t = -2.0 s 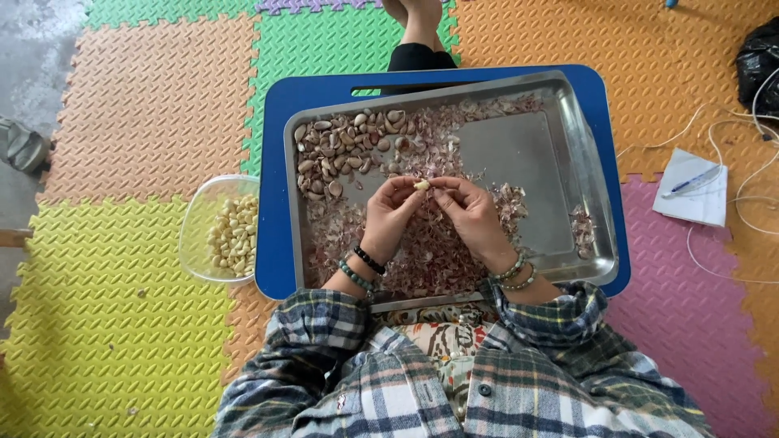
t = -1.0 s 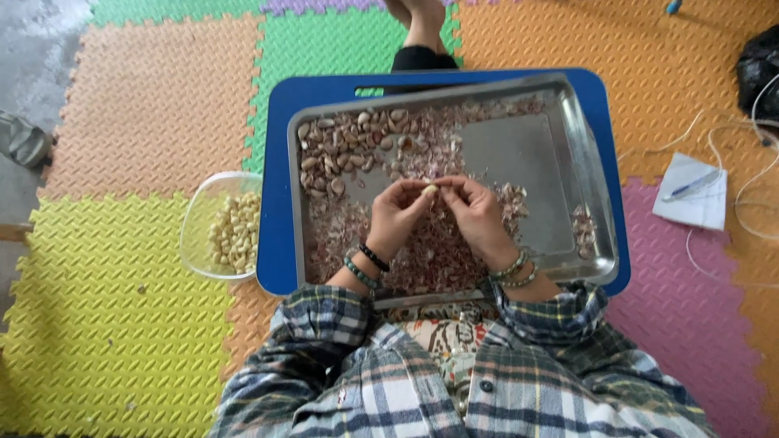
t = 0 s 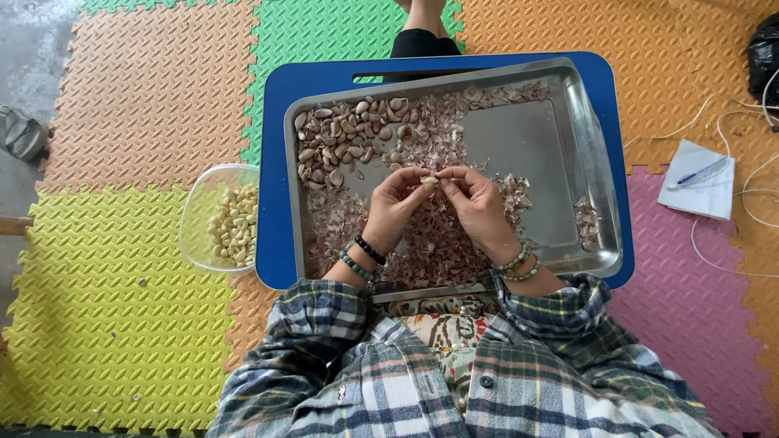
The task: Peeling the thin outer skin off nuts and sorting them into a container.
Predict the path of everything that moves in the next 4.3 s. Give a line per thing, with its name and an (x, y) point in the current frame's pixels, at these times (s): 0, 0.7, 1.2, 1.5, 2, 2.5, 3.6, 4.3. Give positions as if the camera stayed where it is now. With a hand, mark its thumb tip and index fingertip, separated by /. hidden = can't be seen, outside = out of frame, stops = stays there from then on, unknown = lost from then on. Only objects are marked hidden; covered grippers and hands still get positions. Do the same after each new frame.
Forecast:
left hand: (430, 186)/(427, 172) (435, 190)/(432, 178) (429, 190)/(429, 179) (424, 183)/(428, 170) (412, 175)/(422, 160) (413, 173)/(425, 163) (378, 176)/(384, 169) (430, 174)/(431, 160)

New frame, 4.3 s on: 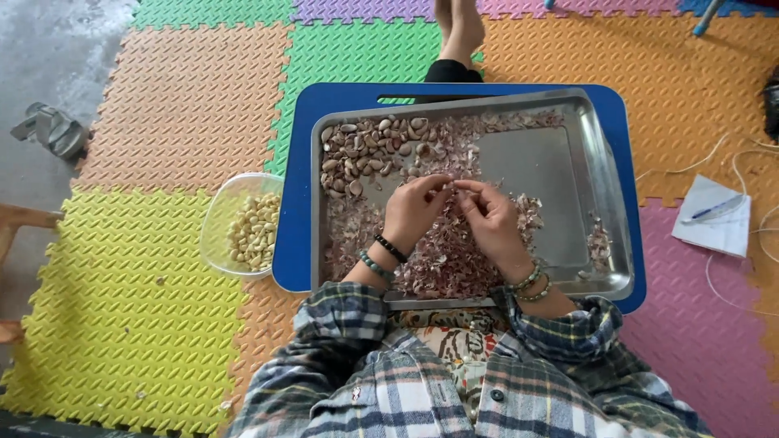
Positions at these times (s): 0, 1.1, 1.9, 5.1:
left hand: (447, 194)/(448, 181) (443, 192)/(443, 183) (450, 204)/(447, 197) (452, 201)/(448, 192)
right hand: (460, 194)/(453, 185) (464, 196)/(455, 191) (463, 198)/(456, 196) outside

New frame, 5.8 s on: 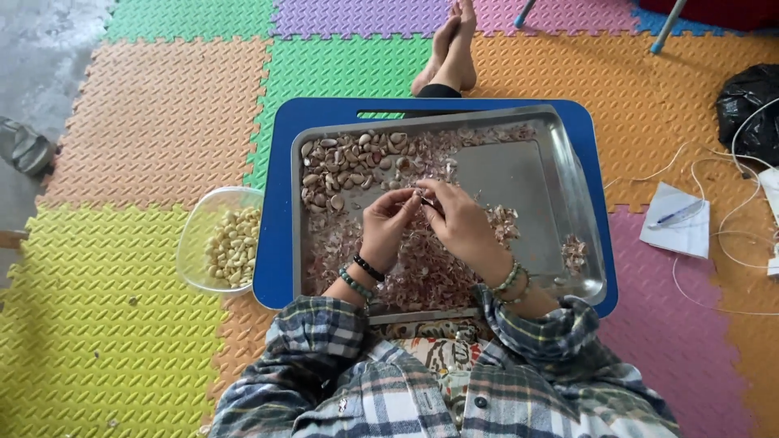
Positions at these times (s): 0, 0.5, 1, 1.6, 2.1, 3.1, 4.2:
right hand: (426, 209)/(418, 183) (439, 199)/(430, 180) (434, 200)/(428, 191) (434, 201)/(429, 192) (437, 198)/(431, 190) (435, 203)/(429, 196) (435, 197)/(427, 195)

